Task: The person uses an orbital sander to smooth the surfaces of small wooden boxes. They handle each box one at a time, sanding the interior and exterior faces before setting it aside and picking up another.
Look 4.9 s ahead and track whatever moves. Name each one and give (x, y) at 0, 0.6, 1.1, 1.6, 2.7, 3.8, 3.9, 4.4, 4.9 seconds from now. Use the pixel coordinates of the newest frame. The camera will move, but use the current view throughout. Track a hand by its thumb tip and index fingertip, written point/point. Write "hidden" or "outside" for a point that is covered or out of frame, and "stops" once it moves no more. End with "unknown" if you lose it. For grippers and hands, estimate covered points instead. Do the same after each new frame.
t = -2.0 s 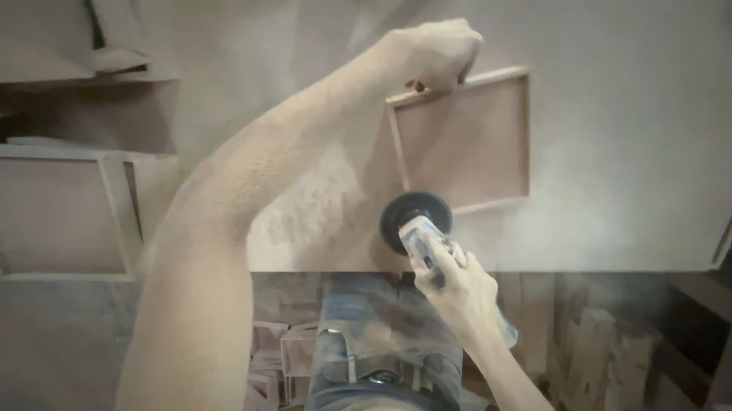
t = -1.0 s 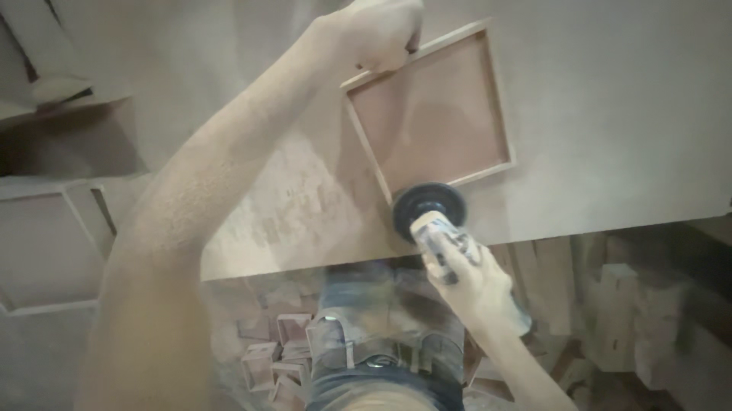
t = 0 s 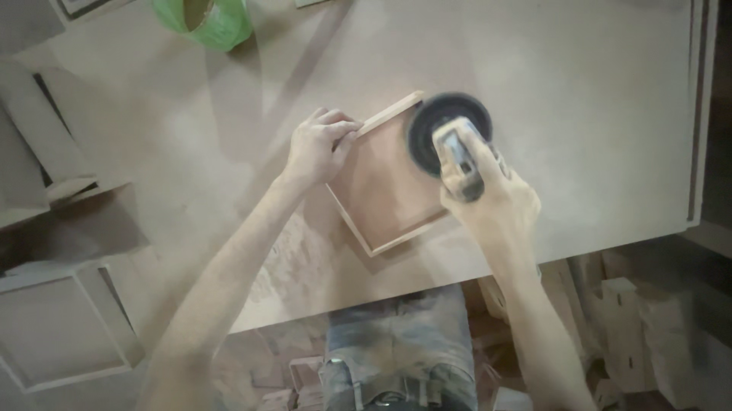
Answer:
handheld sander with black disc: (460, 160) (435, 267) (582, 267) (616, 285) (370, 177) (373, 169) (389, 165) (494, 165) (456, 137)
small square wooden box: (392, 175) (397, 165) (395, 186) (398, 158) (428, 175) (421, 178) (418, 178) (410, 177) (407, 175)
left hand: (350, 133)/(359, 128) (344, 119)/(353, 115) (352, 152)/(359, 126) (469, 173)/(472, 165) (383, 226)/(382, 220) (380, 223)/(373, 224) (379, 223)/(372, 231) (375, 218)/(368, 228) (357, 123)/(354, 127)
right hand: (445, 182)/(463, 128) (417, 283)/(435, 253) (547, 276)/(608, 243) (582, 282)/(656, 254) (372, 209)/(355, 158) (375, 199)/(360, 146) (392, 195)/(381, 142) (474, 189)/(504, 130) (442, 167)/(462, 99)

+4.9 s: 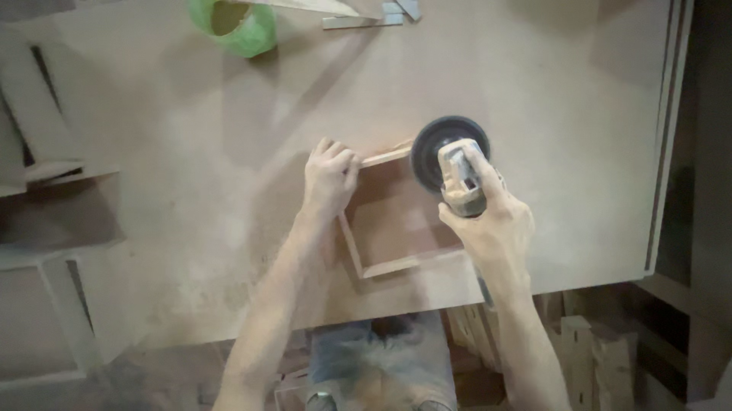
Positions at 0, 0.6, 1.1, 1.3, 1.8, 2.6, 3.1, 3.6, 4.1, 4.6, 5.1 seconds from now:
handheld sander with black disc: (461, 180) (488, 242) (491, 305) (445, 298) (350, 194) (396, 285) (422, 278) (439, 278) (547, 290) (544, 314) (548, 330)
small square wooden box: (404, 209) (411, 194) (413, 185) (406, 187) (403, 185) (403, 172) (410, 174) (397, 178) (402, 183) (386, 198) (405, 216)
left hand: (359, 154)/(356, 158) (361, 142)/(356, 151) (369, 133)/(364, 136) (396, 137)/(393, 131) (384, 136)/(398, 129) (388, 126)/(389, 123) (395, 124)/(403, 113) (372, 120)/(378, 123) (394, 175)/(405, 140) (423, 255)/(427, 242) (347, 192)/(351, 184)
right hand: (444, 207)/(472, 147) (467, 260)/(502, 217) (464, 315)/(506, 285) (424, 316)/(455, 278) (338, 223)/(345, 178) (386, 307)/(396, 271) (406, 294)/(424, 265) (426, 296)/(437, 268) (517, 292)/(572, 273) (518, 316)/(575, 298) (520, 332)/(584, 309)

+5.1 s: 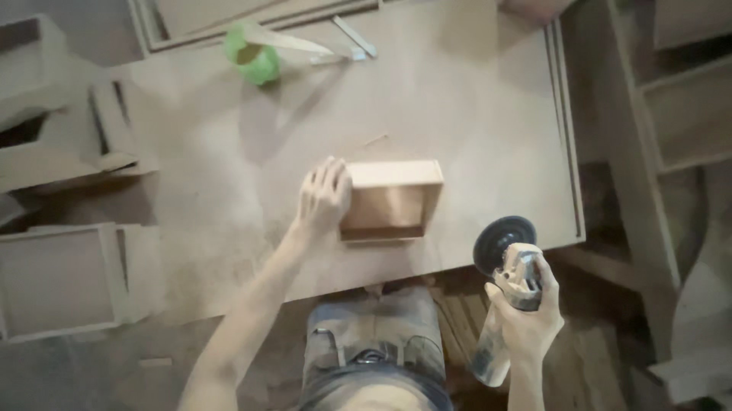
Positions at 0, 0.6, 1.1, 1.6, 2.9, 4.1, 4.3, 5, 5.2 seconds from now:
handheld sander with black disc: (515, 280) (489, 315) (387, 304) (432, 290) (447, 296) (437, 288) (421, 295) (422, 294) (375, 292)
small square wooden box: (389, 200) (404, 266) (408, 263) (404, 256) (405, 255) (385, 254) (385, 255) (388, 253) (398, 242)
left hand: (340, 183)/(343, 174) (375, 288)/(365, 260) (367, 267)/(358, 251) (366, 269)/(362, 247) (362, 267)/(361, 248) (349, 264)/(351, 248) (353, 264)/(353, 249) (343, 262)/(352, 247) (354, 263)/(352, 242)
right hand: (492, 286)/(540, 258) (464, 320)/(511, 285) (383, 333)/(385, 285) (415, 315)/(434, 262) (431, 320)/(450, 276) (421, 314)/(443, 273) (403, 324)/(422, 282) (402, 321)/(422, 276) (366, 320)/(368, 279)

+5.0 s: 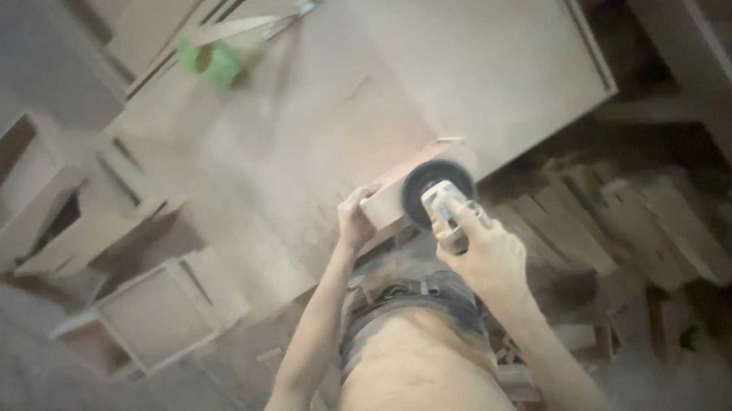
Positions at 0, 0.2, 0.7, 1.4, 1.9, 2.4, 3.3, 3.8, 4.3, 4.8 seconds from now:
handheld sander with black disc: (452, 216) (400, 226) (482, 203) (468, 193) (439, 212) (508, 182) (578, 224) (577, 161) (568, 155) (535, 141)
small square wooden box: (417, 186) (424, 172) (422, 181) (405, 191) (408, 183) (416, 183) (372, 179) (362, 20) hidden hidden
left hand: (375, 208)/(377, 191) (385, 206)/(377, 186) (384, 202)/(377, 186) (379, 200)/(376, 186) (379, 198)/(377, 186) (377, 193)/(379, 184) (342, 196)/(336, 191) (338, 70)/(346, 67) outside (257, 250)/(249, 250)
right hand: (439, 249)/(446, 197) (400, 256)/(388, 215) (467, 231)/(486, 176) (457, 223)/(467, 175) (429, 243)/(430, 200) (495, 212)/(517, 161) (549, 230)/(618, 200) (566, 164)/(613, 135) (562, 162)/(601, 125) (504, 155)/(509, 128)

